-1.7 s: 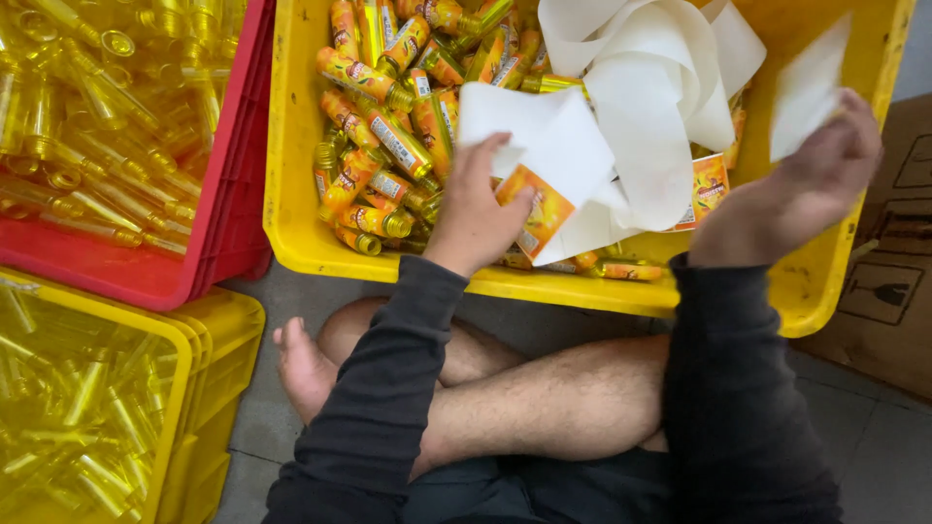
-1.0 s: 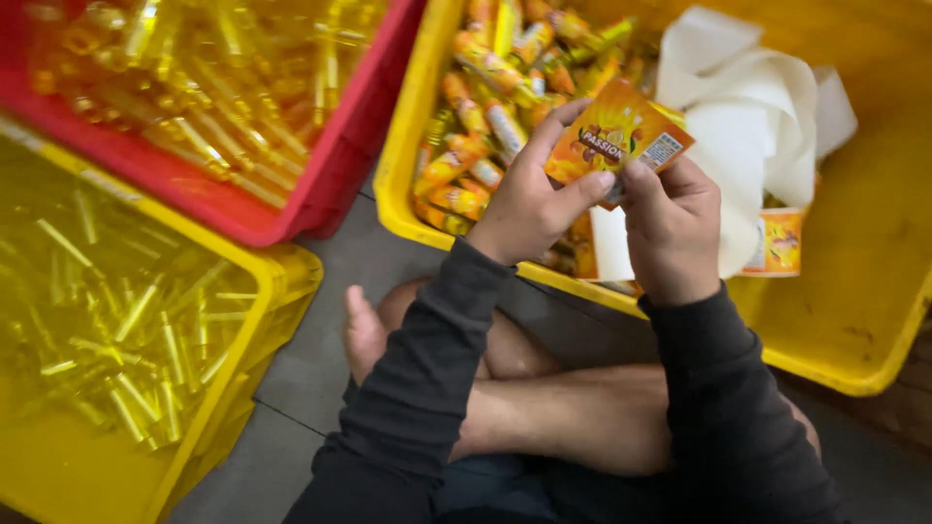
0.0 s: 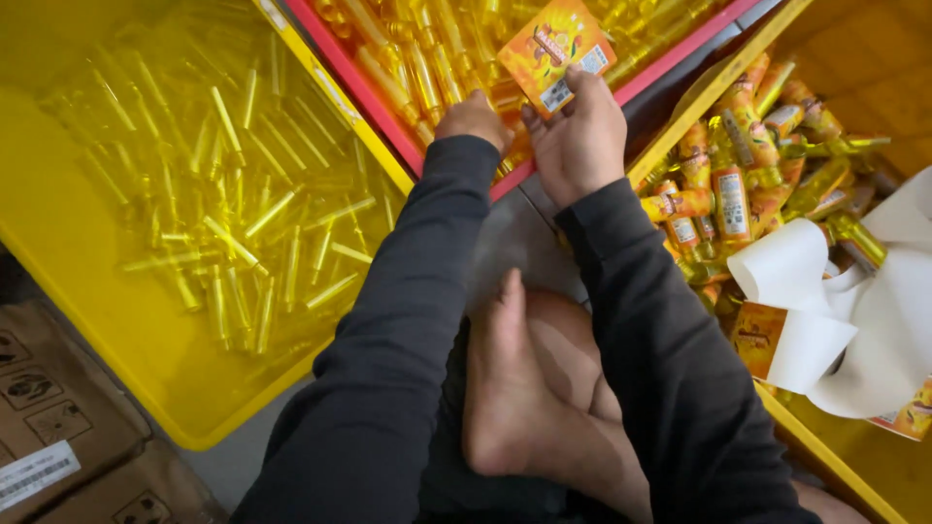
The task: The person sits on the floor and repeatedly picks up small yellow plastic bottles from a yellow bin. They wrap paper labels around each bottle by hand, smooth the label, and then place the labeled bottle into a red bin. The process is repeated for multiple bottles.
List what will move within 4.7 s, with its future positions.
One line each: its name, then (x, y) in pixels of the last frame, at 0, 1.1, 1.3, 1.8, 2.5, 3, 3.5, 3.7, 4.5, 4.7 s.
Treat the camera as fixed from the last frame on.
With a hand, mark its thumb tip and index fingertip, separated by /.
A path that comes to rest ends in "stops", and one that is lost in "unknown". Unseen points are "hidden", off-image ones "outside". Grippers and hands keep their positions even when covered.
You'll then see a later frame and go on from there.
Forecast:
orange printed label: (556, 55) outside outside outside outside outside outside outside outside outside
small yellow plastic bottle: hidden outside outside outside outside outside (926, 299) outside outside outside
left hand: (502, 135)/(479, 114) outside outside outside outside outside (920, 295)/(927, 279) outside outside outside
right hand: (579, 80)/(562, 67) outside outside outside outside outside outside outside outside outside

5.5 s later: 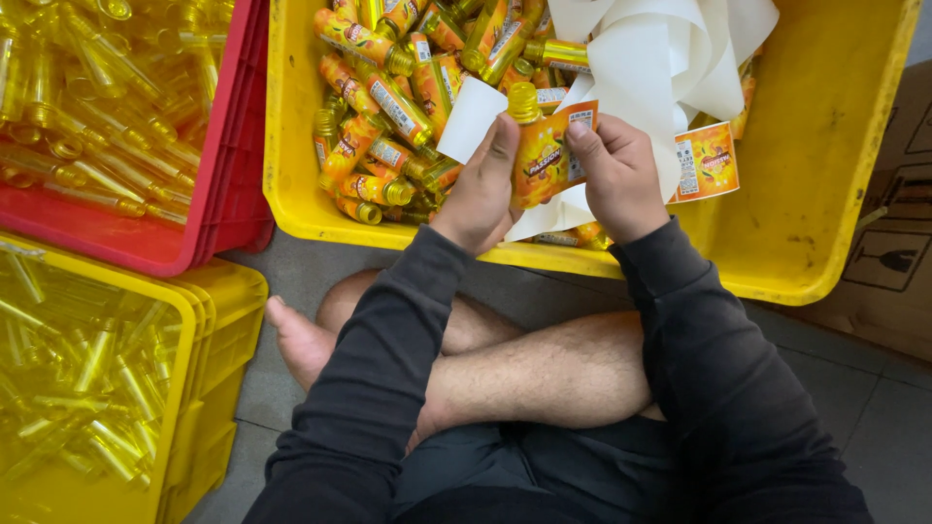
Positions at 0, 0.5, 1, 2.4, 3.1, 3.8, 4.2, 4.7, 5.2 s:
orange printed label: (553, 153) (553, 152) (550, 152) (571, 134) (536, 139) (446, 102) (339, 96) stops
small yellow plastic bottle: (524, 143) (522, 139) (521, 139) (560, 127) (530, 139) (442, 106) (349, 99) stops
long white label backing strip: (641, 79) (641, 79) (641, 79) (641, 79) (641, 79) (641, 79) (618, 102) (606, 73) (643, 65)
left hand: (502, 117)/(554, 101) (498, 117)/(553, 100) (501, 117)/(553, 105) (559, 177)/(562, 119) (547, 154)/(548, 125) (469, 111)/(446, 86) (474, 132)/(452, 75) (540, 189)/(547, 171) (539, 167)/(546, 134)
right hand: (580, 126)/(564, 143) (579, 123)/(559, 137) (578, 124)/(561, 144) (598, 110)/(580, 130) (551, 140)/(564, 124) (568, 138)/(578, 94) (531, 192)/(561, 116) (606, 135)/(744, 51) (580, 149)/(618, 79)

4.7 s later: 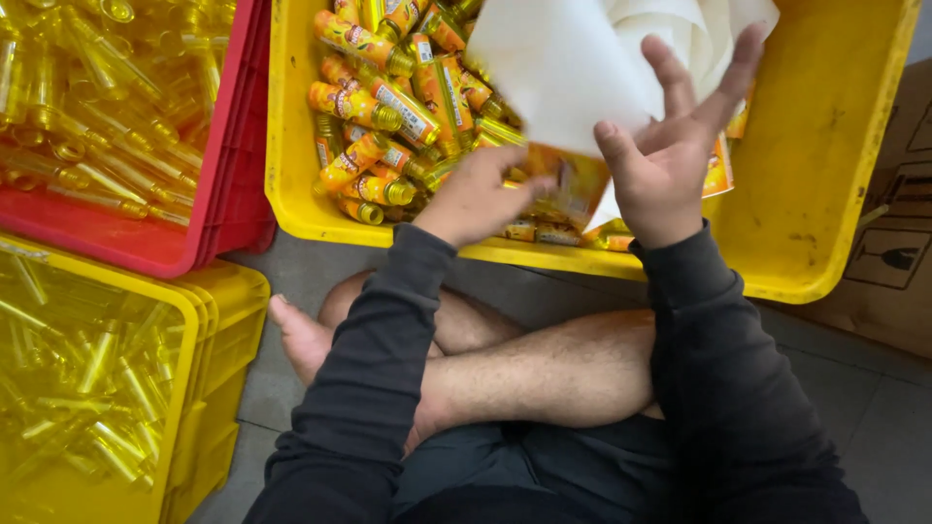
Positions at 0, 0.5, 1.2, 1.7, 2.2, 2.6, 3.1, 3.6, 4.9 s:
orange printed label: hidden (566, 68) (582, 115) (646, 102) (482, 172) (181, 195) outside (50, 116) (587, 162)
long white label backing strip: (604, 73) (639, 66) (630, 69) (586, 106) (660, 81) stops
left hand: (540, 187)/(546, 170) (539, 165)/(546, 133) (534, 176)/(549, 150) (534, 181)/(538, 148) (425, 179)/(413, 101) (146, 251)/(90, 201) (74, 148)/(57, 149) (64, 157)/(47, 157) (472, 151)/(484, 103)
right hand: (604, 134)/(738, 50) (579, 147)/(616, 79) (560, 156)/(565, 121) (690, 107)/(666, 115) (488, 215)/(560, 143) (226, 212)/(229, 215) (13, 125)/(28, 133) (82, 128)/(74, 125) (598, 173)/(587, 157)

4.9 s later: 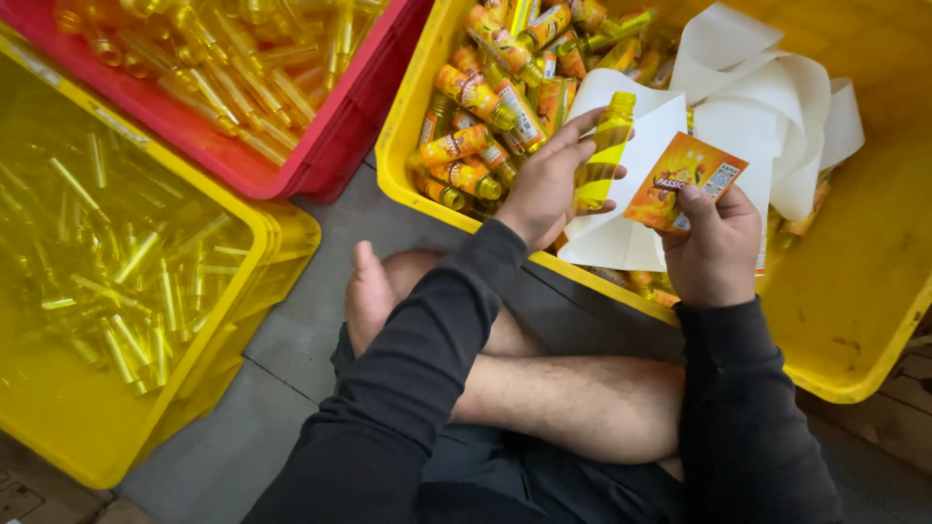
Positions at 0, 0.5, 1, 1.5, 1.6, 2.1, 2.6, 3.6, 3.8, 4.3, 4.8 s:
orange printed label: (684, 183) (675, 181) (659, 178) (655, 179) (655, 179) (654, 181) (658, 180) (643, 185) (636, 188) (640, 188) (631, 187)
small yellow plastic bottle: (604, 151) (615, 145) (620, 150) (623, 151) (624, 151) (629, 154) (635, 159) (620, 166) stops
left hand: (589, 146)/(610, 111) (605, 153)/(619, 106) (607, 152)/(628, 119) (609, 155)/(636, 121) (609, 155)/(636, 123) (612, 158)/(645, 128) (636, 210)/(655, 137) (634, 189)/(649, 150) (632, 172)/(647, 156) (619, 213)/(647, 153) (632, 171)/(646, 157)
right hand: (692, 195)/(686, 179) (682, 191)/(679, 175) (663, 181)/(658, 171) (658, 182)/(656, 172) (658, 182)/(656, 172) (655, 182)/(654, 172) (662, 181)/(657, 174) (649, 186)/(643, 177) (644, 190)/(638, 182) (649, 188)/(641, 182) (640, 191)/(633, 185)

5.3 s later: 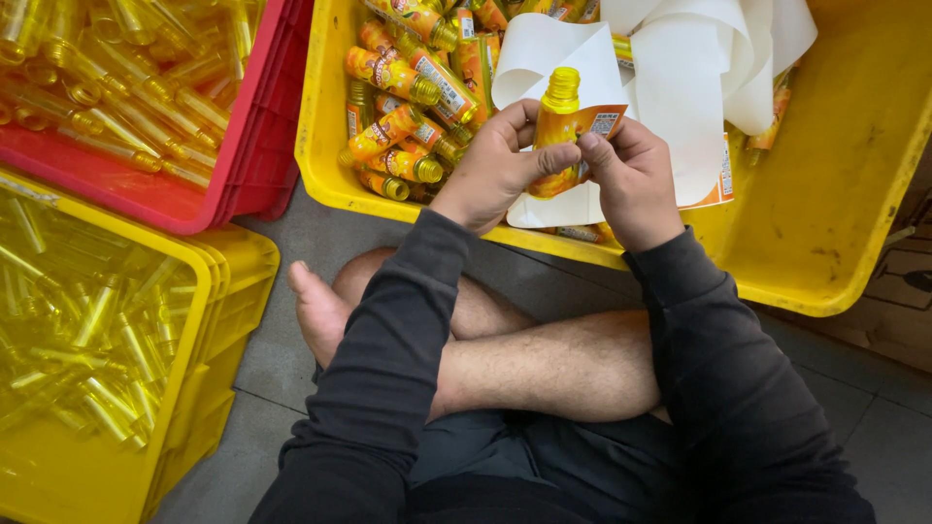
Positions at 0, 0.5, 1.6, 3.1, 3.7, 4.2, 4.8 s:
orange printed label: (568, 143) (569, 144) (570, 144) (554, 122) (422, 56) stops
small yellow plastic bottle: (556, 131) (562, 133) (565, 138) (544, 121) (416, 53) stops
long white label backing strip: (674, 90) (674, 90) (674, 90) (674, 90) (674, 90) (641, 91) (694, 80)
left hand: (576, 155)/(566, 116) (577, 154)/(567, 126) (574, 148)/(574, 117) (527, 120)/(525, 84) (489, 131)/(468, 56) (550, 185)/(557, 132) (562, 170)/(569, 137)
right hand: (591, 138)/(580, 137) (591, 136)/(582, 141) (565, 151)/(586, 137) (567, 160)/(589, 117) (530, 202)/(552, 140) (637, 139)/(674, 94) (612, 160)/(656, 96)

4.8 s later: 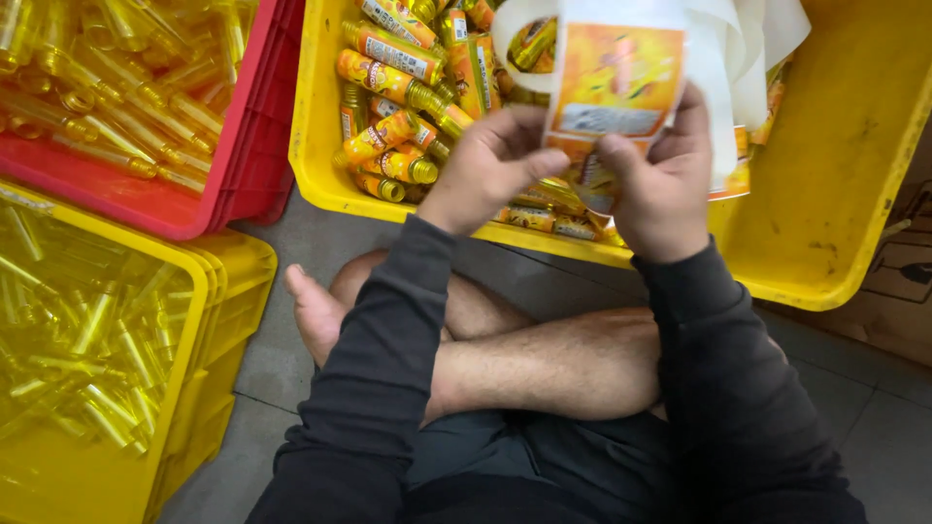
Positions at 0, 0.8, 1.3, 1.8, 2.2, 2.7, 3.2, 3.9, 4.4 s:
orange printed label: (617, 80) (621, 94) hidden hidden hidden hidden hidden (597, 122) (869, 59)
long white label backing strip: (677, 65) (684, 83) (657, 81) (658, 80) (655, 77) (652, 82) (649, 85) (649, 84) (636, 119)
left hand: (555, 162)/(561, 128) (552, 166)/(565, 137) (556, 171)/(574, 150) (562, 177)/(571, 149) (563, 181)/(571, 166) (566, 184)/(576, 177) (563, 186)/(577, 175) (564, 190)/(575, 172) (535, 154)/(513, 77)
right hand: (606, 151)/(648, 84) (601, 139)/(669, 75) (576, 151)/(571, 137) (578, 149)/(577, 140) (584, 138)/(579, 116) (592, 138)/(573, 144) (574, 145)/(570, 142) (609, 131)/(596, 132) (912, 119)/(892, 86)

